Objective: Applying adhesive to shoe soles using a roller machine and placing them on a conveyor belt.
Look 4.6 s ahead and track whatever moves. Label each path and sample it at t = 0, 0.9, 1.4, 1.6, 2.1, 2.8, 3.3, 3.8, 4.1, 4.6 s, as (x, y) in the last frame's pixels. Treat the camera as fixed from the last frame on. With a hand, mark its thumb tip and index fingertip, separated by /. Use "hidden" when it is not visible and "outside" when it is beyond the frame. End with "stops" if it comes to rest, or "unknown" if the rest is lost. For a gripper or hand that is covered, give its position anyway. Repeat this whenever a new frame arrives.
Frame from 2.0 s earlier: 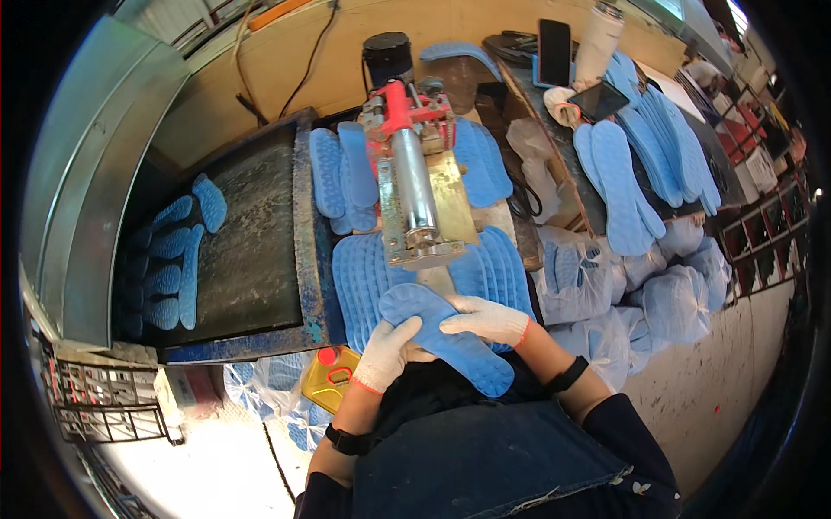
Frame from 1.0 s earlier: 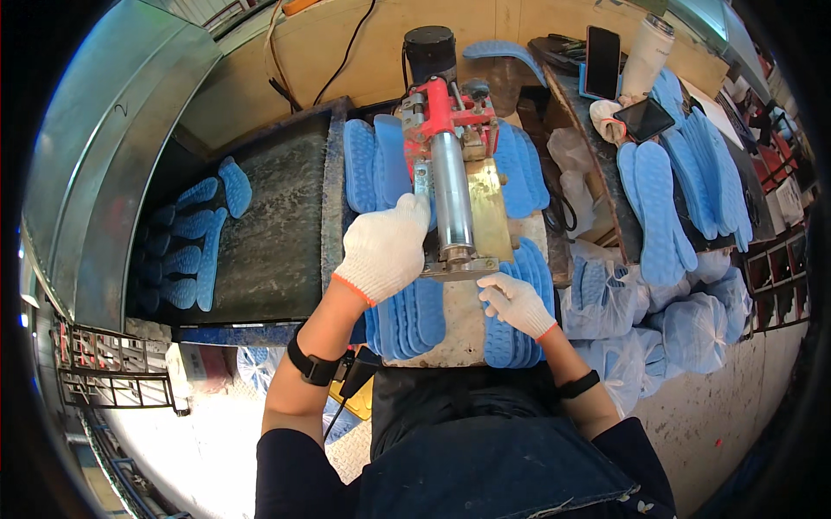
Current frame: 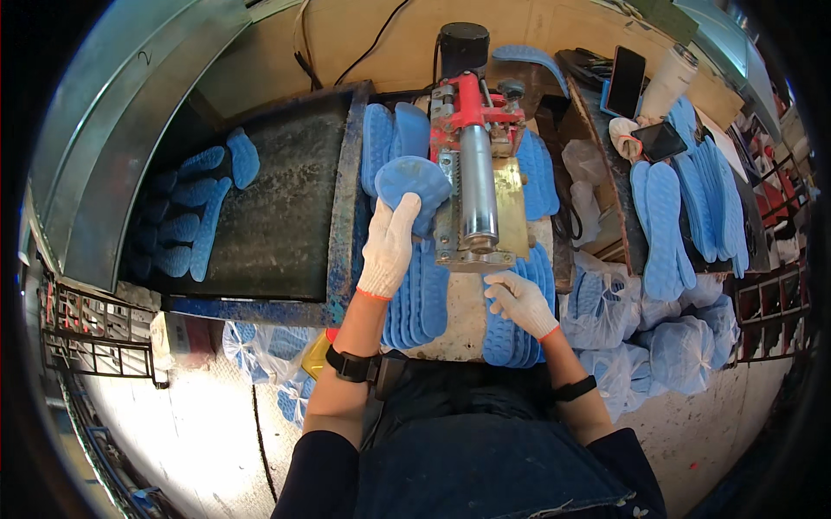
blue shoe sole: (414, 192) (389, 266) (555, 265) (546, 212) (491, 201) (414, 298) (276, 237) (258, 249) stops
blue shoe sole: (434, 292) (434, 292) (434, 292) (434, 292) (434, 292) (444, 284) (450, 278) (561, 235) (532, 191) (517, 204)
left hand: (411, 195)/(414, 180) (341, 231)/(354, 207) (362, 299)/(355, 221) (348, 271)/(355, 223) (418, 180)/(418, 133) (373, 268)/(402, 262) (232, 246)/(246, 230) (266, 244)/(260, 221) (335, 220)/(337, 185) (404, 156)/(408, 130)
right hand: (493, 289)/(488, 282) (493, 321)/(485, 295) (563, 280)/(562, 241) (574, 235)/(566, 197) (588, 244)/(595, 219) (454, 277)/(471, 250) (464, 267)/(476, 252) (567, 244)/(574, 214) (567, 222)/(555, 190) (551, 237)/(565, 206)

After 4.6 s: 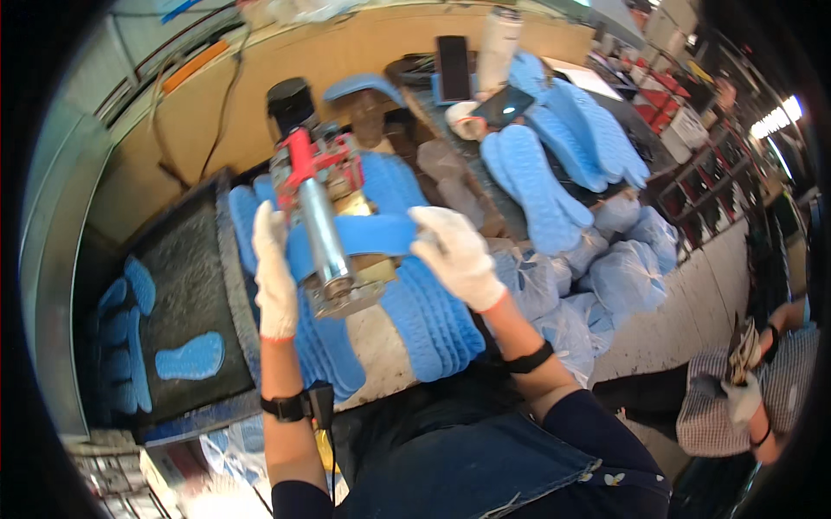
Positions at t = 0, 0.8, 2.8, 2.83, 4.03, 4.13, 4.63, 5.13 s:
blue shoe sole: (353, 239) (233, 341) (184, 307) stops
blue shoe sole: (413, 332) (413, 332) (451, 279) (440, 273) (291, 295) (283, 325) (453, 297) (612, 310)
left hand: (260, 233)/(261, 206) (192, 328)/(212, 308) (409, 373)/(378, 287) (408, 380)/(361, 287) (283, 317)/(267, 272) (264, 314)/(271, 284) (431, 315)/(423, 256) (615, 255)/(610, 240)
right hand: (422, 246)/(420, 214) (415, 245)/(409, 236) (416, 324)/(402, 279) (421, 312)/(407, 272) (396, 300)/(392, 282) (390, 300)/(387, 285) stops

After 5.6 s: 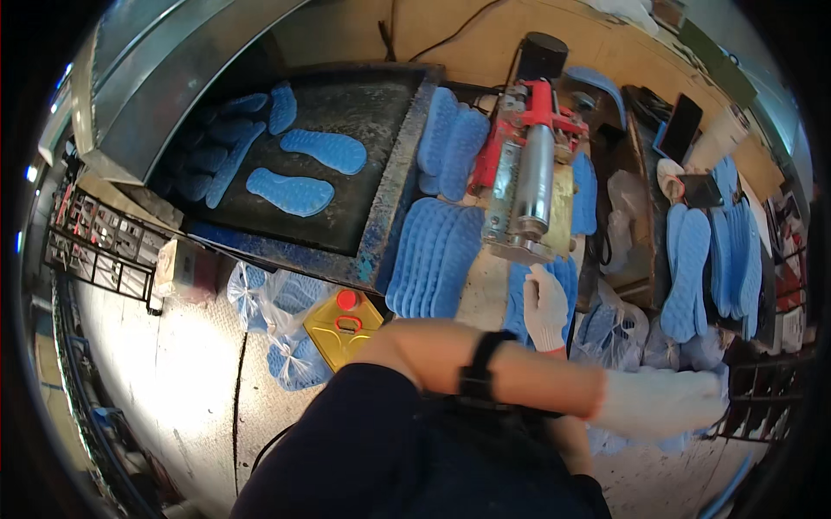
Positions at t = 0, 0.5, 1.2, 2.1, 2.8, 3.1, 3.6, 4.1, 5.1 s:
blue shoe sole: (325, 149) (324, 150) (313, 154) (299, 154) stops
blue shoe sole: (518, 301) (518, 301) (518, 301) (516, 321) (581, 253) (552, 199) (526, 189) (469, 275) (334, 119)
blue shoe sole: (457, 262) (457, 262) (457, 262) (457, 262) (457, 262) (457, 262) (457, 262) (481, 282) (525, 318)
left hand: (681, 439)/(690, 424) (357, 133)/(355, 116) (368, 148)/(339, 137) (326, 233)/(370, 210) (358, 235)/(365, 199) (395, 202)/(417, 153) (467, 169)/(469, 142) (443, 237)/(452, 225) (307, 107)/(311, 102)
right hand: (536, 291)/(538, 279) (538, 286)/(537, 282) (544, 289)/(544, 278) (522, 293)/(542, 268) (600, 238)/(611, 216) (572, 231)/(565, 200) (556, 267)/(548, 262) (496, 276)/(499, 258) (571, 291)/(572, 273)

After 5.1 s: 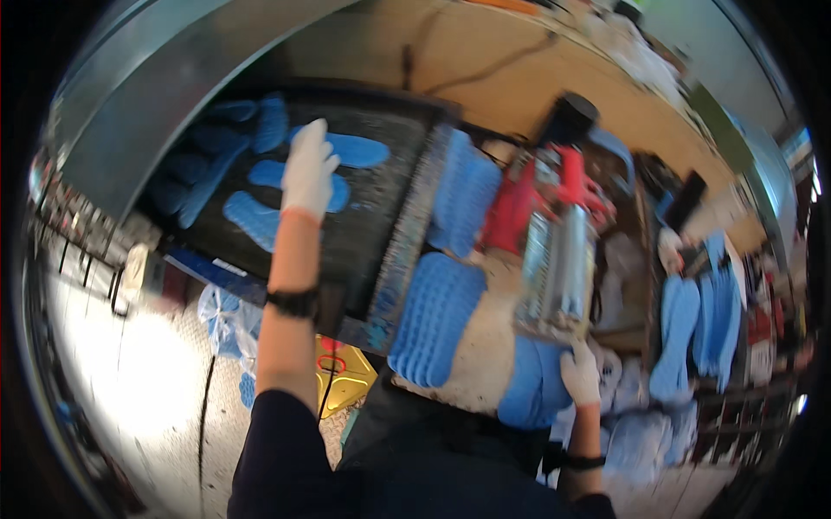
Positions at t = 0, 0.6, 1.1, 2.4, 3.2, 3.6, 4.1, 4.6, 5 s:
blue shoe sole: (525, 379) (619, 329) (581, 273) (332, 108) stops
blue shoe sole: (523, 376) (523, 376) (523, 376) (521, 382) (535, 374) (593, 354) (596, 281) (573, 278) (502, 293)
left hand: (318, 133)/(320, 126) (375, 267)/(385, 239) (548, 196)/(550, 160) (325, 97)/(353, 100) (389, 283)/(408, 275) (385, 300)/(403, 292) (471, 280)/(489, 252) (509, 219)/(510, 195) (475, 297)/(484, 255)
right hand: (566, 351)/(568, 334) (617, 329)/(628, 309) (594, 305)/(605, 281) (527, 357)/(550, 326) (547, 341)/(569, 316) (607, 350)/(611, 327) (591, 304)/(594, 276) (584, 325)/(586, 313) (546, 332)/(547, 324)

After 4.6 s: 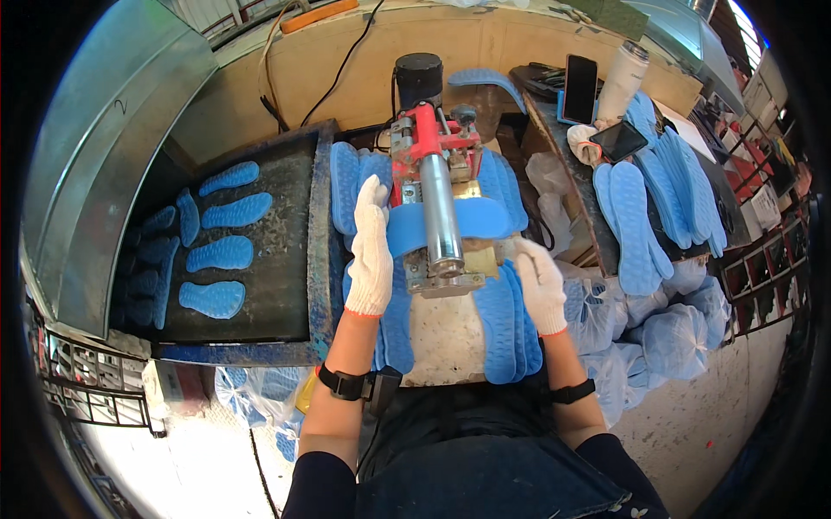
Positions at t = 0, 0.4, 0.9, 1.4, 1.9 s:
blue shoe sole: (444, 223) (404, 268) (322, 307) (296, 285) (298, 284)
blue shoe sole: (399, 327) (399, 327) (399, 327) (390, 316) (439, 319)
left hand: (367, 203)/(374, 179) (399, 280)/(386, 240) (280, 297)/(303, 282) (263, 285)/(255, 293) (253, 276)/(241, 272)
right hand: (520, 259)/(517, 246) (496, 281)/(495, 273) (439, 300)/(444, 278) (407, 319)/(420, 282) (468, 289)/(465, 278)

